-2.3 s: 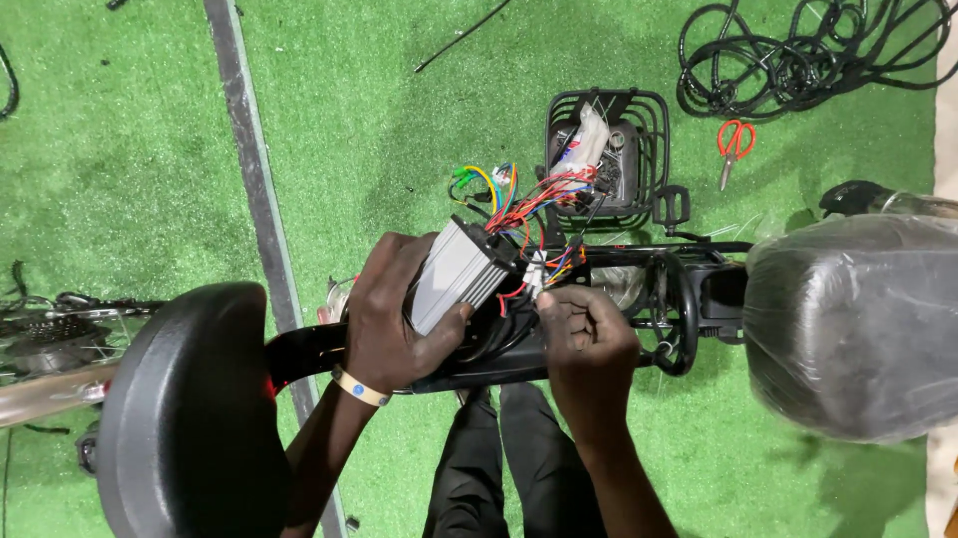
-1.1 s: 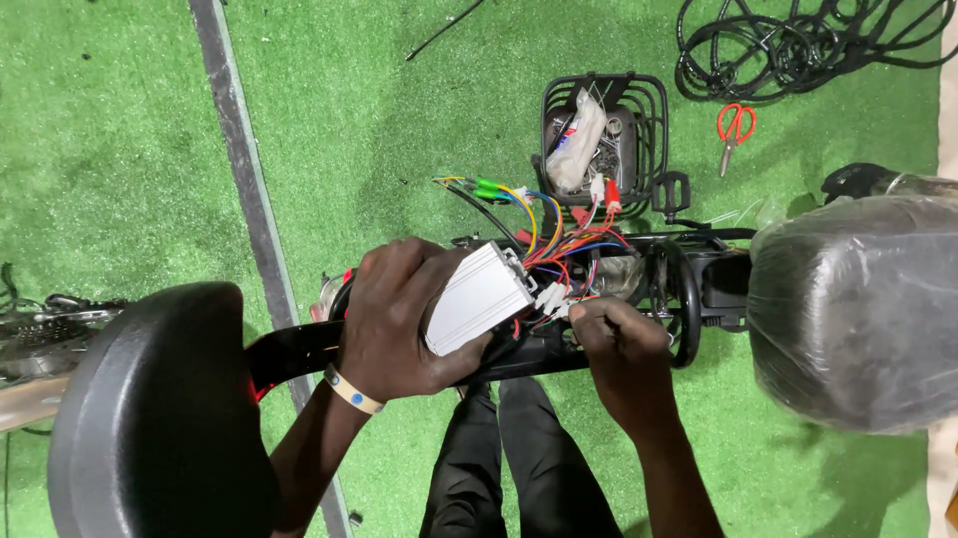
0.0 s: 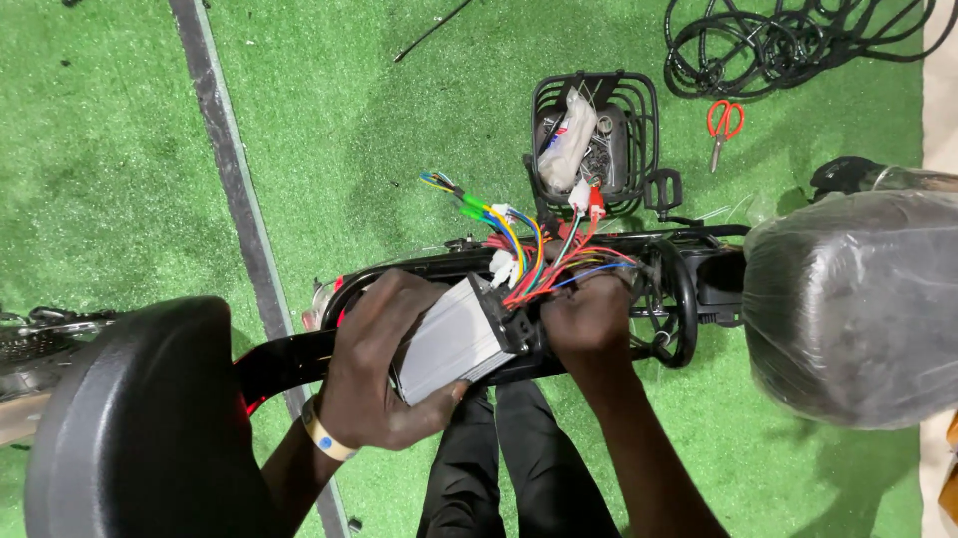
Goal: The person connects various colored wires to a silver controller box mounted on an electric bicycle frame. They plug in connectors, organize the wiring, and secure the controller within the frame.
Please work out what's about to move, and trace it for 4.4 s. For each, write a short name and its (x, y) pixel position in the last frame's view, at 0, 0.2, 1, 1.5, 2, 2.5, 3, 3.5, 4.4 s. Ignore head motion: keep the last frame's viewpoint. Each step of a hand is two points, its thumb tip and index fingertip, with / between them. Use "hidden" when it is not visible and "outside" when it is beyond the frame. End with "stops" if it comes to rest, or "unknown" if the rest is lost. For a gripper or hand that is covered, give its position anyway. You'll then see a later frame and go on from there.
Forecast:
silver controller box with colored wires: (455, 342) (466, 360) (513, 354) (538, 416) (589, 447) (525, 352) (503, 330) (486, 326) (490, 319)
left hand: (467, 383)/(454, 296) (473, 397)/(457, 318) (511, 394)/(515, 312) (502, 357)/(506, 318) (524, 377)/(526, 302) (491, 296)/(473, 264) (479, 324)/(459, 278) (497, 363)/(485, 359) (485, 367)/(501, 367)
right hand: (557, 297)/(534, 251) (566, 287)/(551, 283) (608, 410)/(605, 376) (583, 409)/(589, 378) (657, 427)/(640, 354) (560, 359)/(581, 352) (533, 339)/(564, 359) (546, 347)/(535, 356) (538, 344)/(565, 329)

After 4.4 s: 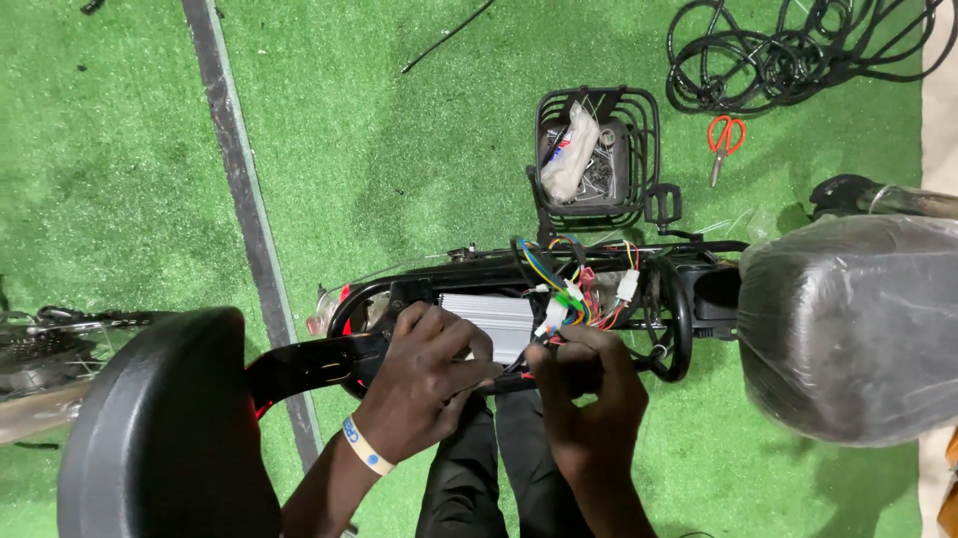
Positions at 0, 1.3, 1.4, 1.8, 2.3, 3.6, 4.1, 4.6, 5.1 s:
left hand: (482, 374)/(497, 374) (486, 317)/(463, 319) (485, 317)/(464, 318) (494, 328)/(469, 319) (489, 318)/(472, 315) (489, 337)/(435, 295) (469, 315)/(465, 311) (467, 313)/(463, 307) (479, 295)/(459, 311)
right hand: (534, 352)/(561, 338) (545, 367)/(556, 355) (549, 358)/(559, 357) (545, 383)/(583, 346) (507, 357)/(553, 248) (493, 306)/(486, 282) (525, 296)/(520, 288) (525, 284)/(531, 279) (528, 281)/(523, 285)

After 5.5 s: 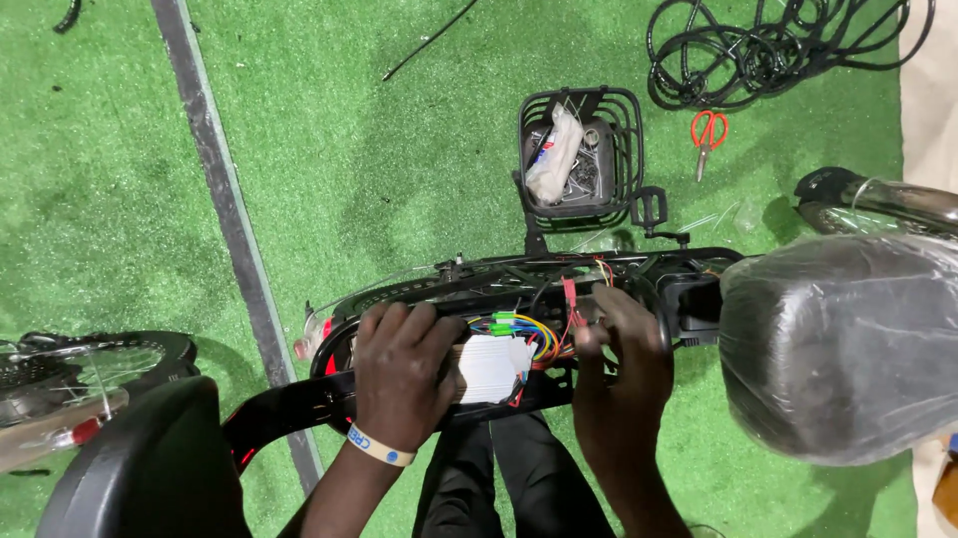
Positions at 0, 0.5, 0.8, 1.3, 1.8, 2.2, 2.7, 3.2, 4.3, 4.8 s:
left hand: (453, 364)/(457, 328) (456, 346)/(460, 326) (459, 334)/(458, 322) (465, 351)/(466, 309) (469, 321)/(451, 324) (486, 348)/(503, 325) (476, 343)/(495, 319) (477, 337)/(462, 323) (493, 405)/(490, 353) (511, 344)/(504, 321)
right hand: (589, 328)/(594, 294) (535, 336)/(522, 312) (533, 337)/(526, 302) (491, 341)/(476, 326) (511, 339)/(508, 325) (504, 319)/(493, 318) (508, 330)/(517, 326) (538, 337)/(529, 312) (532, 374)/(543, 364) (513, 362)/(532, 349)

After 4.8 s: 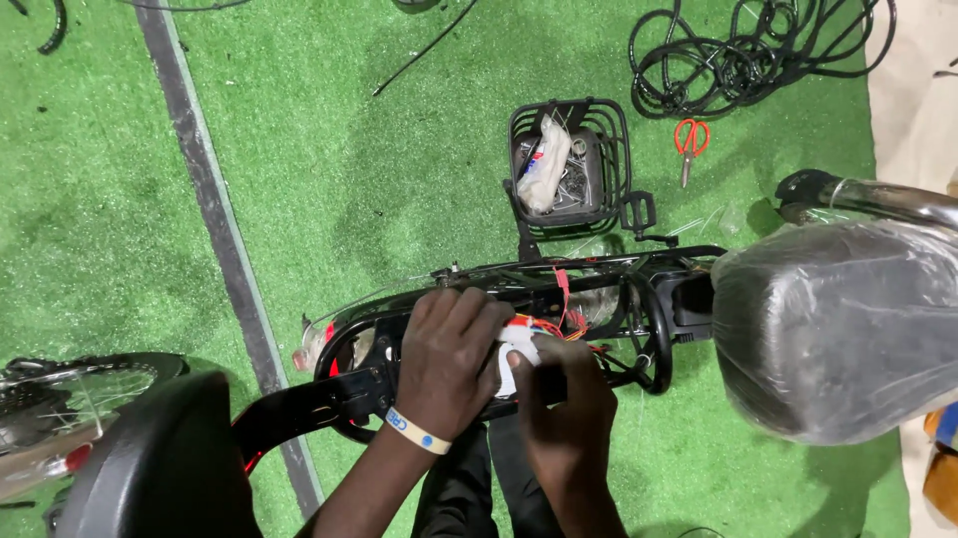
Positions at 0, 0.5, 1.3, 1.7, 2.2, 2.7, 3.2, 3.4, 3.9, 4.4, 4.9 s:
silver controller box with colored wires: (507, 368) (505, 373) (479, 368) (484, 374) (482, 373) (485, 378) (490, 375) (499, 384) (554, 396) (601, 466) (603, 415)
left hand: (517, 338)/(509, 318) (507, 314)/(542, 290) (427, 336)/(437, 324) (472, 366)/(441, 371) (495, 391)/(474, 341) (495, 399)/(478, 351) (502, 404)/(487, 335) (512, 398)/(497, 359) (499, 395)/(472, 405) (483, 319)/(480, 318) (508, 317)/(497, 303)
right hand: (517, 359)/(536, 346) (540, 347)/(554, 349) (538, 357)/(562, 365) (536, 368)/(555, 360) (538, 377)/(564, 363) (543, 398)/(577, 356) (580, 390)/(576, 383) (524, 420)/(541, 379) (577, 416)/(593, 372) (619, 437)/(602, 378) (619, 377)/(615, 336)

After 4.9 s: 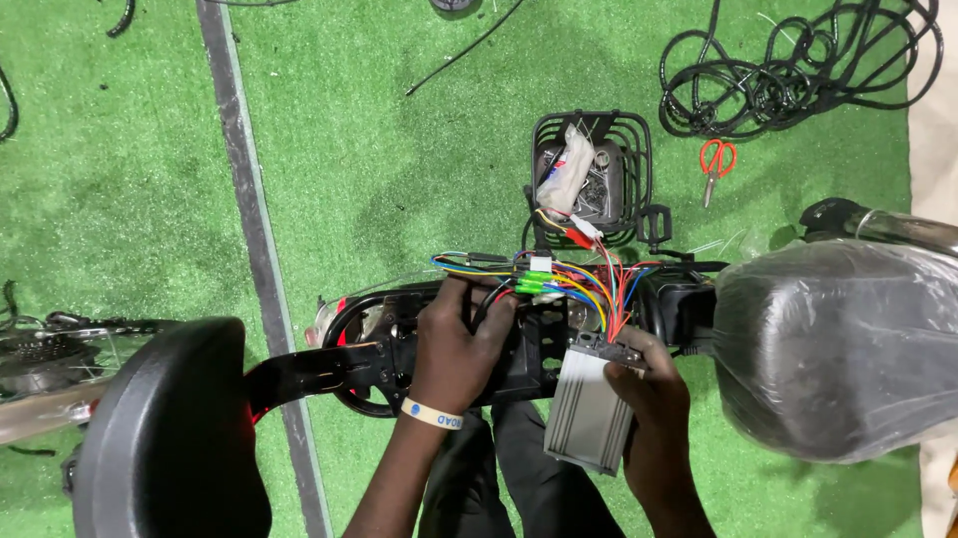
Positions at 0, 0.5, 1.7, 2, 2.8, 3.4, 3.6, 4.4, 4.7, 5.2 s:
silver controller box with colored wires: (593, 407) (605, 417) (607, 415) (608, 416) (569, 417) (563, 405) stops
left hand: (508, 300)/(499, 286) (510, 326)/(496, 312) (528, 329)/(525, 339) (531, 331)/(534, 337) (527, 338)/(534, 342) (534, 330)/(526, 363) (529, 326)/(528, 352) (526, 326)/(530, 345) (525, 318)/(530, 324) (526, 338)/(530, 338)
right hand: (610, 369)/(612, 333) (615, 377)/(613, 339) (612, 369)/(608, 337) (612, 368)/(608, 336) (573, 340)/(564, 354) (553, 327)/(541, 320) (540, 323)/(543, 333) (550, 334)/(553, 345) (547, 328)/(556, 350) (544, 326)/(553, 346)

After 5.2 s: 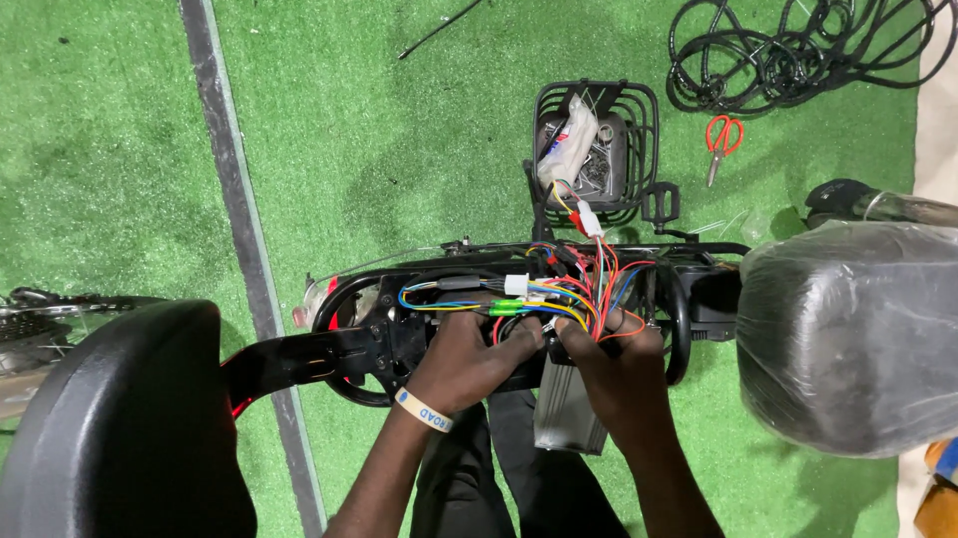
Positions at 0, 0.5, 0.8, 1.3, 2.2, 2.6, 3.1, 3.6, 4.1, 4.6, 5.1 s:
silver controller box with colored wires: (569, 399) (564, 399) (552, 398) (548, 393) (550, 410) (514, 446) (482, 437) (448, 431) (475, 427) (480, 416) (501, 388)
left hand: (539, 327)/(544, 327) (545, 324)/(550, 300) (541, 318)/(552, 296) (538, 318)/(550, 297) (489, 332)/(485, 278) (483, 358)/(496, 315) (508, 415)/(451, 312) (419, 395)/(393, 302) (485, 373)/(442, 297) (501, 358)/(455, 293) (526, 343)/(458, 285)
right hand: (556, 313)/(566, 334) (560, 324)/(551, 318) (556, 325)/(564, 349) (553, 324)/(554, 341) (543, 345)/(568, 373) (503, 393)/(533, 344) (548, 409)/(528, 363) (519, 337)/(522, 327) (539, 341)/(543, 319) (588, 356)/(597, 344) (575, 413)/(581, 407)

